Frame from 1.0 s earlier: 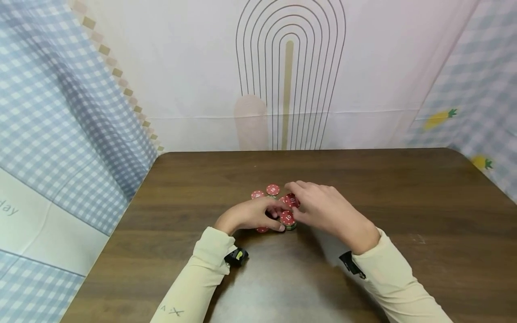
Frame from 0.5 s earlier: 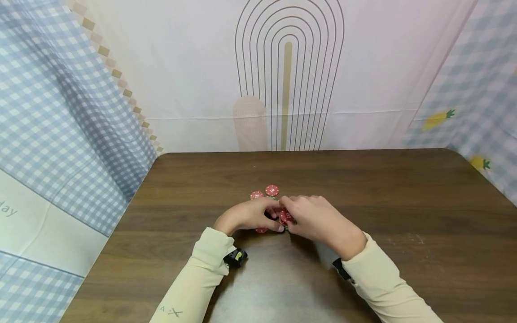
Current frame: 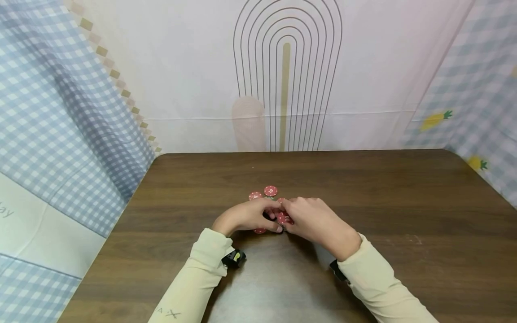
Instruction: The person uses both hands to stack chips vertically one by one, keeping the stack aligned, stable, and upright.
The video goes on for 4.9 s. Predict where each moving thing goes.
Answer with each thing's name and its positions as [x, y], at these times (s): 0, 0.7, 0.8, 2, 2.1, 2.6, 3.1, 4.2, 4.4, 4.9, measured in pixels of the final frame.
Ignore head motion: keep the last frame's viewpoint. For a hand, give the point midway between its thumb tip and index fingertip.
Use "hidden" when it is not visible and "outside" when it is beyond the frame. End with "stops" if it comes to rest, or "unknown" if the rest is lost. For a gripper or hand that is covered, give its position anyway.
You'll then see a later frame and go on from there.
red poker chip: [271, 191] [271, 191] [271, 191] [271, 191] [271, 191] [271, 190] [271, 190] [284, 198] [285, 203] [283, 213]
right hand: [289, 218] [286, 219] [286, 218] [271, 190] [269, 191] [270, 193] [271, 193] [284, 202] [284, 205] [287, 216]

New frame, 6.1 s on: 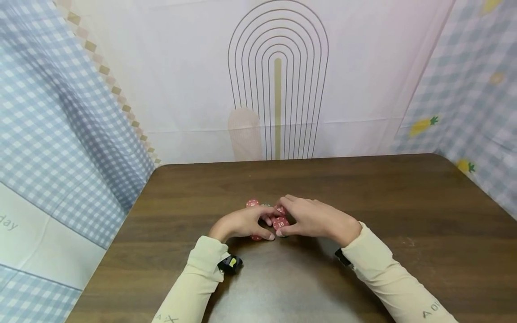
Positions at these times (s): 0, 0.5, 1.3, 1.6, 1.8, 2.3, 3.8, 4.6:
red poker chip: [253, 205] [253, 205] [253, 205] [253, 205] [253, 205] [251, 206] [274, 212] [281, 221]
left hand: [281, 227] [277, 225] [266, 195] [260, 201] [259, 203] [255, 206] [276, 216] [280, 223]

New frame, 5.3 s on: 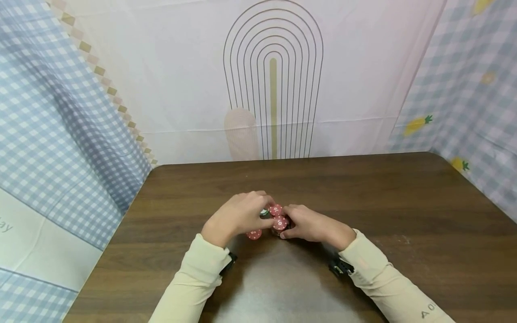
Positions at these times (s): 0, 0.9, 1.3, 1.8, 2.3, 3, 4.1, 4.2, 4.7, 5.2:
green and white poker chip: [251, 218] [251, 218] [251, 216] [250, 215] [250, 212] [260, 203] [278, 219] stops
left hand: [276, 214] [253, 212] [259, 215] [254, 218] [251, 216] [265, 206] [282, 220] [283, 220] [284, 220] [283, 216]

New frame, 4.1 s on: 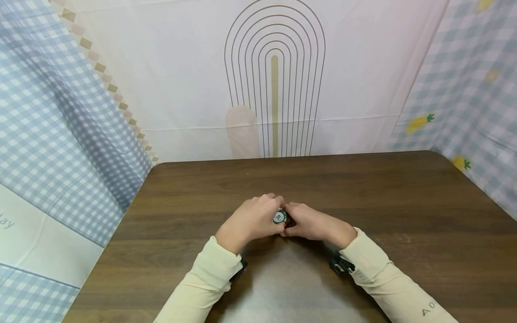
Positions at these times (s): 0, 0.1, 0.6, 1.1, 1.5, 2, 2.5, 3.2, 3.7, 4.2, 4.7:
red poker chip: [255, 230] [255, 230] [255, 230] [255, 230] [255, 230] [255, 230] [256, 230] [258, 229] [260, 231] [263, 220] [275, 211]
left hand: [283, 218] [284, 218] [285, 218] [283, 214] [266, 216] [257, 231] [259, 233] [257, 231] [259, 233] [263, 223] [275, 215]

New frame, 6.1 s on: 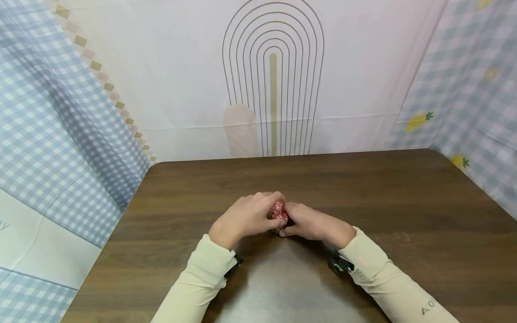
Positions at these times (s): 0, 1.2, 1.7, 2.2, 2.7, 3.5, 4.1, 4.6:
green and white poker chip: hidden [264, 209] [261, 213] [261, 210] [264, 205] [278, 214] stops
left hand: [283, 212] [268, 207] [262, 215] [263, 213] [272, 205] [284, 212] [286, 213] [279, 203]

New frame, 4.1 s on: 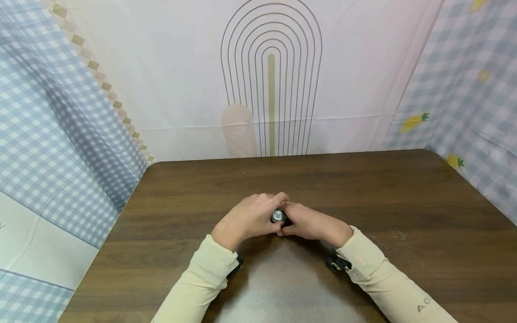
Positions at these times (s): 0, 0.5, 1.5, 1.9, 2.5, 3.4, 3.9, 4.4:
red poker chip: [275, 206] [275, 206] [273, 205] [269, 209] [262, 206] [273, 209] [277, 212] [278, 215]
left hand: [284, 213] [277, 203] [279, 206] [270, 209] [261, 210] [279, 212] [283, 214] [283, 217]

